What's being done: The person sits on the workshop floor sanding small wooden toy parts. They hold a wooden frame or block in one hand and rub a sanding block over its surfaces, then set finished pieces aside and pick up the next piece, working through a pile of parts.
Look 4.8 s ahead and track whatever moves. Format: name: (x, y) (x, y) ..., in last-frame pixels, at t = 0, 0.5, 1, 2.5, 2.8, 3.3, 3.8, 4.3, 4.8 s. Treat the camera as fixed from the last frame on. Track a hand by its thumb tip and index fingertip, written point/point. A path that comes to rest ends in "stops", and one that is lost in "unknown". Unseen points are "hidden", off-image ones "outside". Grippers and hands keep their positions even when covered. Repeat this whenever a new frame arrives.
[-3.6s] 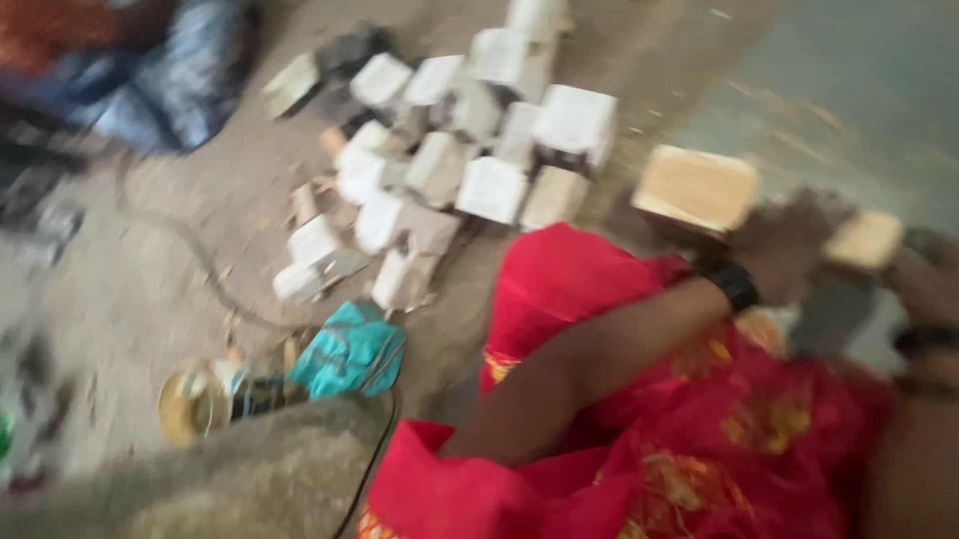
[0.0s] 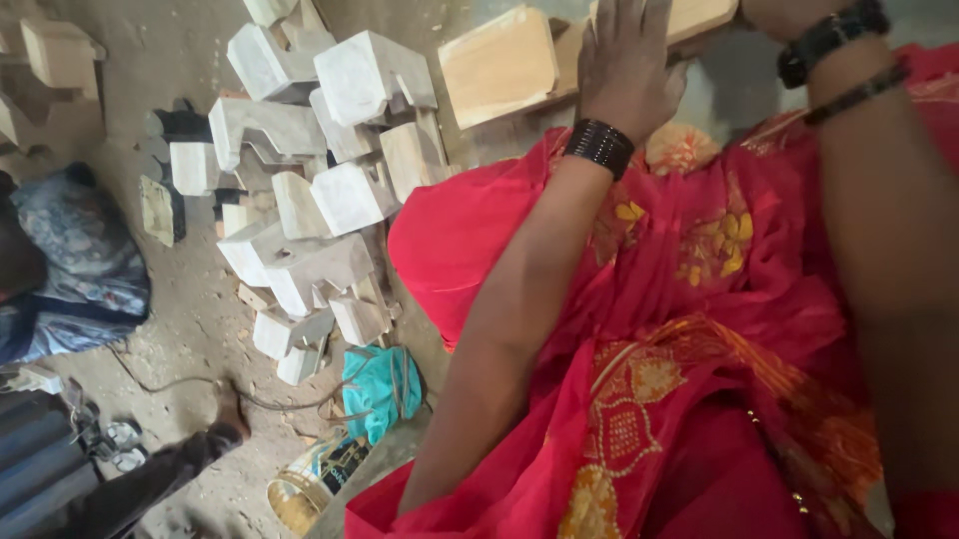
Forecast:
tan wooden toy truck body: (577, 57) (574, 55) (570, 54) (548, 51) (544, 48) (540, 49) (540, 54) (597, 47) (601, 49)
small dark sanding pad: hidden hidden hidden (724, 24) (728, 3) (697, 17) (687, 15) (639, 27) outside
left hand: (681, 65)/outside (679, 65)/outside (628, 51)/outside (623, 68)/outside (623, 69)/outside (619, 63)/outside (625, 61)/outside (647, 18)/outside (642, 47)/outside

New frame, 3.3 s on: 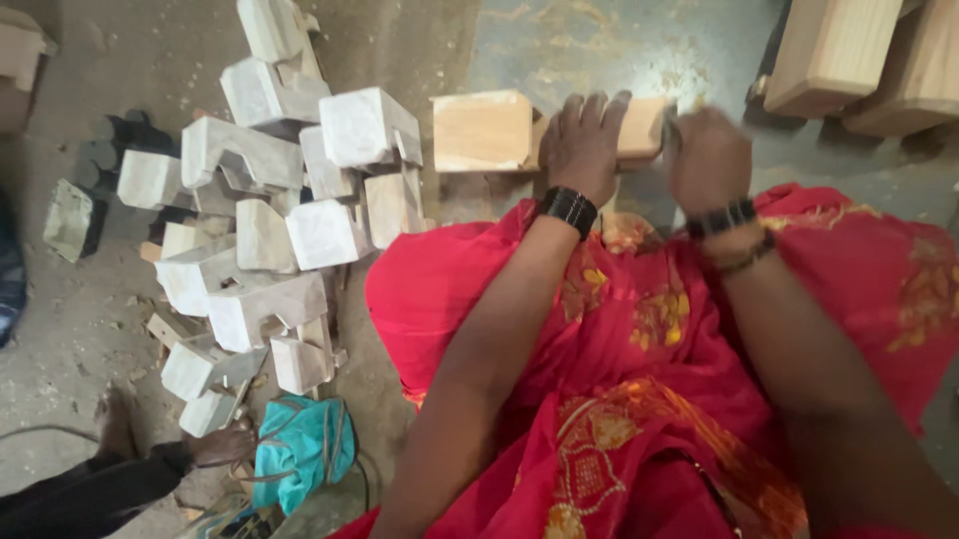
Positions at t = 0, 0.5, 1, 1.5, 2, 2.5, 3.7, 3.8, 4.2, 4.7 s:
tan wooden toy truck body: (542, 132) (543, 136) (587, 140) (592, 141) (593, 138) (594, 146) (588, 146) (588, 144) (581, 145) (578, 150)
small dark sanding pad: (671, 132) (666, 128) (629, 130) (678, 108) (675, 122) (631, 132) (700, 131) (668, 136) (612, 135) (610, 150)
left hand: (605, 155)/(624, 92) (611, 154)/(625, 94) (630, 125)/(613, 69) (625, 146)/(608, 83) (651, 169)/(630, 101) (584, 181)/(561, 100) (556, 160)/(558, 96) (555, 158)/(556, 96) (552, 157)/(552, 101) (562, 162)/(554, 105)
right hand: (671, 132)/(674, 131) (667, 136)/(666, 133) (646, 127)/(652, 128) (657, 137)/(663, 132) (682, 128)/(679, 126) (659, 134)/(662, 131) (705, 135)/(701, 125) (677, 143)/(673, 135) (615, 145)/(613, 142) (612, 154)/(609, 150)

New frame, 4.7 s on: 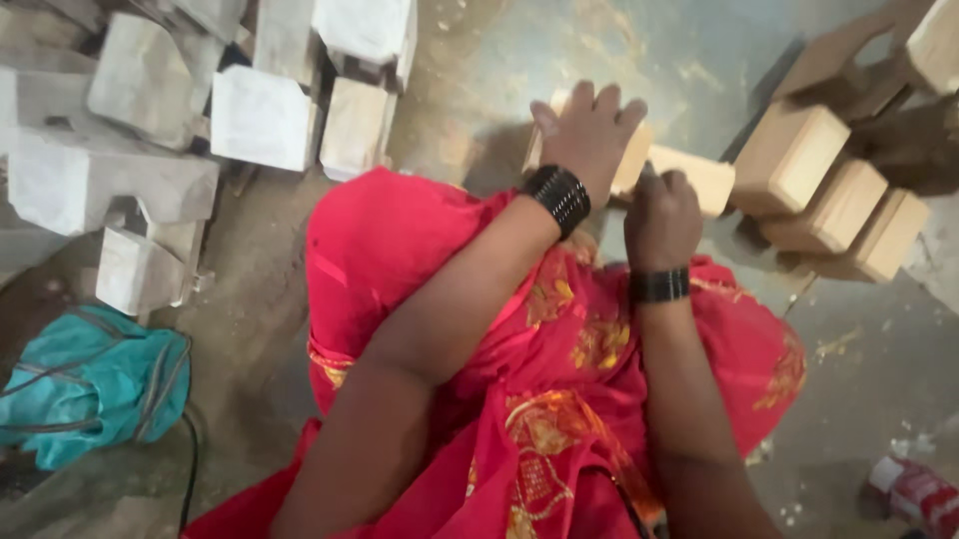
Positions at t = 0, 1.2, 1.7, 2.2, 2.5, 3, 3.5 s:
tan wooden toy truck body: (635, 162) (643, 167) (639, 170) (635, 163) (627, 163) (616, 169) (622, 186)
small dark sanding pad: (649, 174) (727, 169) (717, 180) (603, 179) (596, 180) (593, 178) (726, 229)
left hand: (612, 165)/(636, 106) (608, 160)/(632, 109) (581, 175)/(624, 91) (576, 150)/(601, 97) (582, 135)/(596, 104) (578, 147)/(598, 97) (583, 171)/(601, 105)
right hand: (648, 178)/(648, 173) (691, 180)/(700, 182) (710, 180)/(715, 192) (619, 168)/(621, 166) (599, 177)/(610, 163) (594, 181)/(593, 177) (718, 217)/(726, 215)

